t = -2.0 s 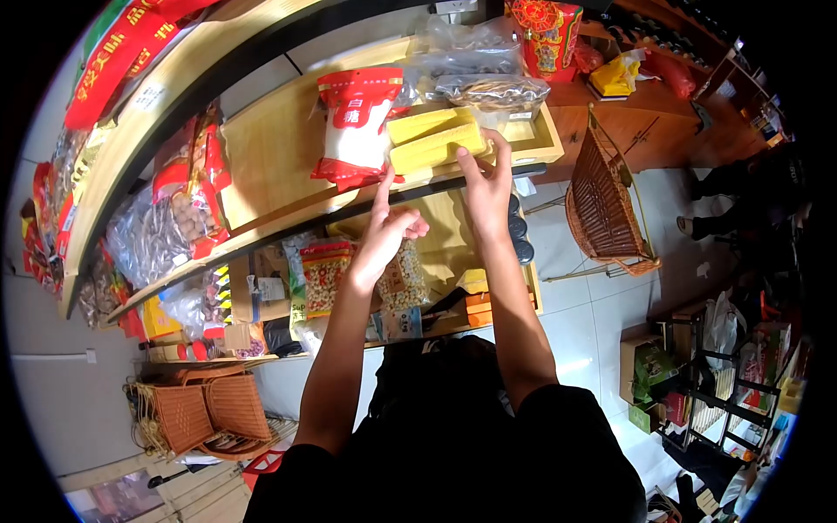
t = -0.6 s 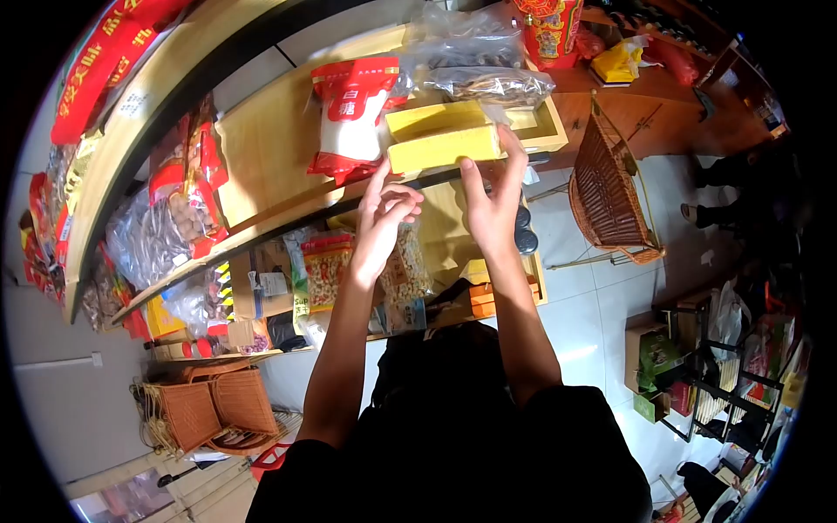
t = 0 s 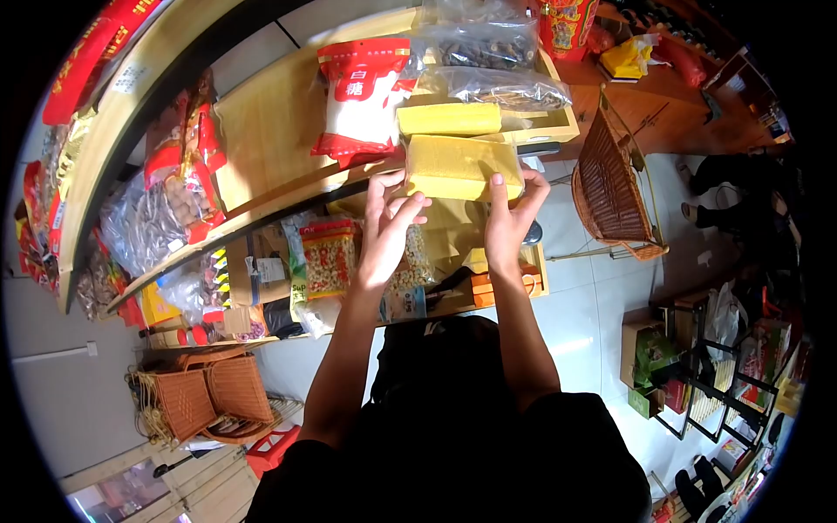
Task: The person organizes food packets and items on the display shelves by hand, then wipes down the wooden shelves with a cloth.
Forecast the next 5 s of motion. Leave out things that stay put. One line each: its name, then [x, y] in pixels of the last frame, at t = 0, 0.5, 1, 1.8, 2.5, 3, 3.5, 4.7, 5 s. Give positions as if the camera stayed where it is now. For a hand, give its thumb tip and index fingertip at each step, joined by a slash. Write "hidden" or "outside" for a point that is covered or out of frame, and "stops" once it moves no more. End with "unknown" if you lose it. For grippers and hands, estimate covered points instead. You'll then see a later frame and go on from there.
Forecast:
yellow vacuum-packed millet brick: [463, 167] [453, 223] [452, 262] [435, 262] [440, 266] [443, 262] [436, 267] [436, 302] [435, 317]
left hand: [420, 194]/[409, 172] [407, 226]/[413, 207] [447, 264]/[446, 238] [415, 243]/[428, 232] [432, 244]/[414, 222] [448, 271]/[414, 220] [446, 279]/[409, 226] [435, 292]/[426, 244] [436, 313]/[428, 268]
right hand: [493, 177]/[520, 169] [493, 226]/[510, 197] [478, 234]/[472, 204] [453, 244]/[456, 200] [468, 237]/[432, 233] [465, 237]/[434, 228] [452, 239]/[439, 220] [435, 279]/[441, 231] [424, 303]/[423, 243]

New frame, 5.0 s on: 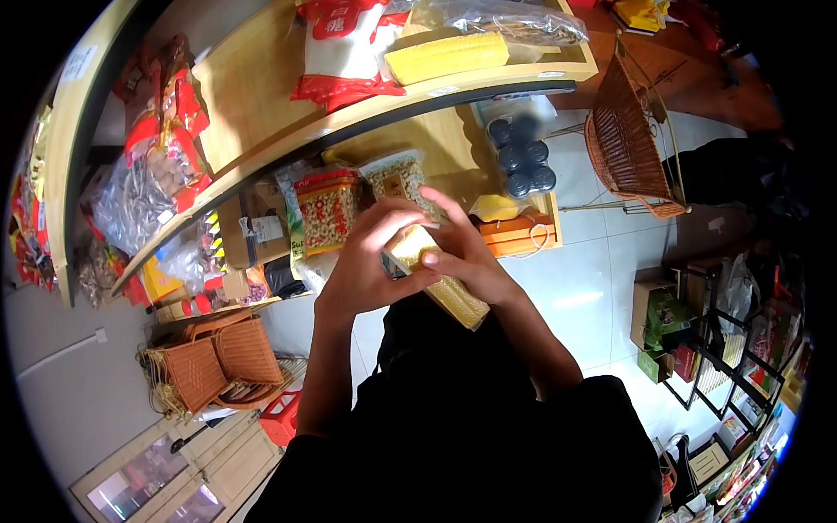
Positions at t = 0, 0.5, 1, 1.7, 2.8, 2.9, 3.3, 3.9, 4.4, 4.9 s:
yellow vacuum-packed millet brick: [437, 273] [425, 284] [392, 233] [431, 235] [447, 196] [446, 197] [445, 183] [445, 171] stops
left hand: [437, 269]/[427, 217] [412, 259]/[392, 233] [329, 208]/[336, 203] [408, 240]/[397, 221] [452, 232]/[461, 225] [450, 229]/[457, 222] [453, 214]/[459, 211] [460, 190]/[461, 190] [458, 189]/[459, 193] [456, 180]/[467, 176]
right hand: [423, 257]/[422, 188] [417, 253]/[395, 219] [455, 218]/[424, 204] [463, 217]/[469, 201] [434, 178]/[426, 166] [434, 178]/[427, 167] [434, 161]/[430, 151] [433, 146]/[431, 142] [437, 144]/[444, 127] [442, 151]/[457, 129]

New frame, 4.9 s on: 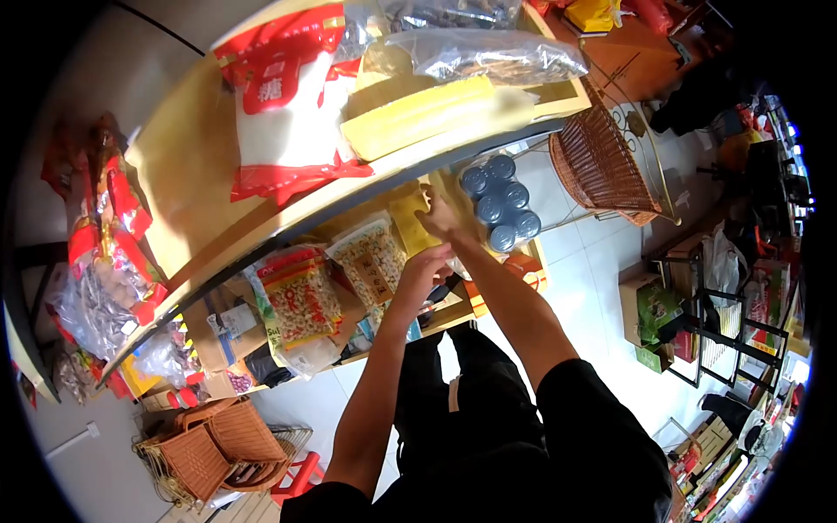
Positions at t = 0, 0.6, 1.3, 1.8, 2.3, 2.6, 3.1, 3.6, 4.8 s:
yellow vacuum-packed millet brick: [418, 115] [418, 115] [418, 115] [418, 115] [421, 114] [422, 114] [439, 117] [431, 232] [424, 242]
right hand: [412, 211]/[424, 182] [475, 313]/[472, 308] [444, 282]/[436, 271] [505, 207]/[503, 181] [503, 124]/[539, 83] [500, 113]/[515, 98] [531, 106]/[525, 107] [498, 203]/[506, 195] [428, 281]/[458, 251]

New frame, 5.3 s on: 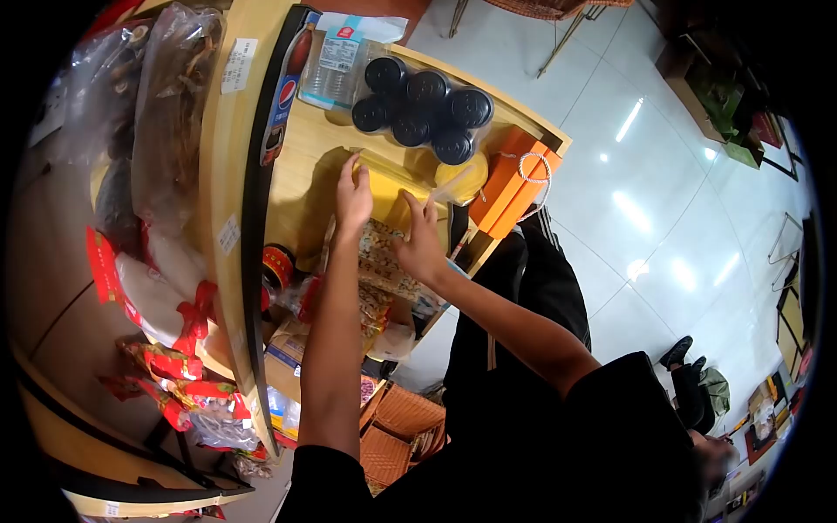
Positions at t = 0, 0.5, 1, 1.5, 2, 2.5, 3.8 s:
red and white sugar bag: [150, 295] [150, 295] [150, 295] [150, 295] [150, 295] [150, 295] [159, 273]
left hand: [365, 164]/[358, 153] [372, 161]/[357, 146] [378, 209]/[369, 189] [415, 340]/[410, 331] [392, 358]/[392, 346] [261, 413]/[254, 400] [114, 292]/[115, 291]
right hand: [397, 238]/[407, 190] [390, 224]/[400, 183] [409, 246]/[406, 208] [437, 275]/[428, 258] [478, 282]/[468, 268] [387, 329]/[373, 318] [96, 238]/[100, 221]

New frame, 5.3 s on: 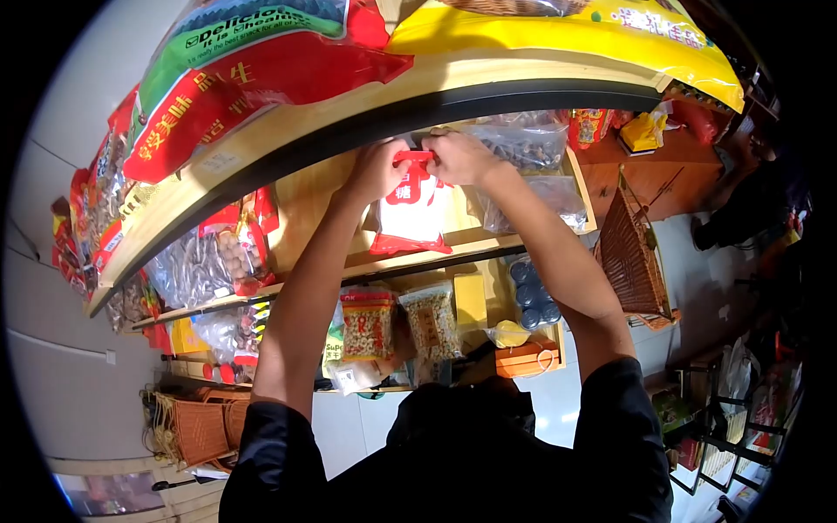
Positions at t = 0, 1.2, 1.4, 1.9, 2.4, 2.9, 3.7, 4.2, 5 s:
red and white sugar bag: [411, 204] [410, 203] [408, 204] [409, 201] [400, 200] [393, 203] [384, 207] [410, 196] [412, 191]
left hand: [406, 159]/[402, 150] [386, 160]/[377, 157] [377, 159]/[365, 151] [366, 227]/[368, 225] [381, 251]/[374, 238] [377, 258]/[381, 251] [349, 280]/[353, 268] [144, 448]/[142, 440] [153, 446]/[154, 433]
right hand: [435, 161]/[432, 154] [415, 161]/[419, 156] [416, 161]/[417, 158] [451, 204]/[443, 181] [413, 233]/[438, 203] [418, 231]/[436, 208] [425, 226]/[448, 221] stops

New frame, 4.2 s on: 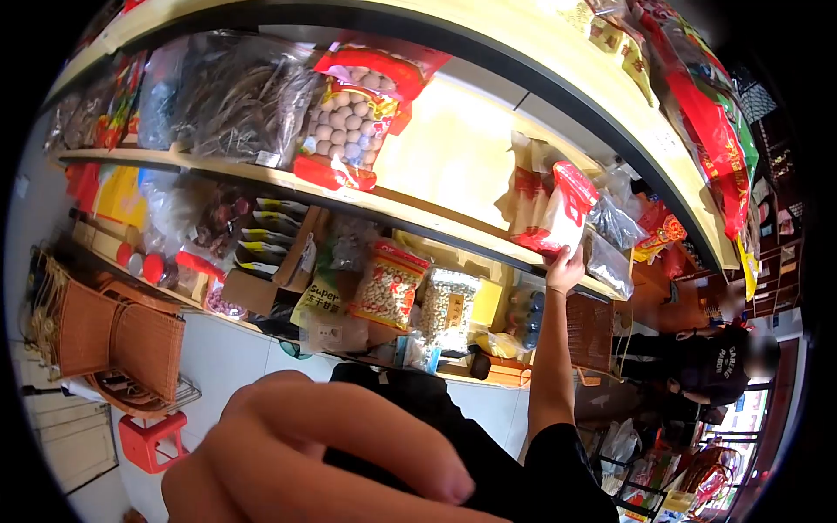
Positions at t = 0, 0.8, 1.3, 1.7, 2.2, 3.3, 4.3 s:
yellow vacuum-packed millet brick: [485, 303] [485, 303] [485, 303] [485, 303] [485, 303] [478, 304] [523, 323]
left hand: outside outside/[358, 509] [368, 328]/[374, 327] [427, 349]/[429, 347] [479, 315]/[483, 301] [492, 294]/[490, 283] [531, 331]/[538, 314]
right hand: [567, 241]/[566, 247] [567, 242]/[568, 244] [503, 318]/[510, 308] [450, 361]/[450, 356] [470, 341]/[471, 341] [451, 319]/[453, 322] [493, 328]/[493, 321]

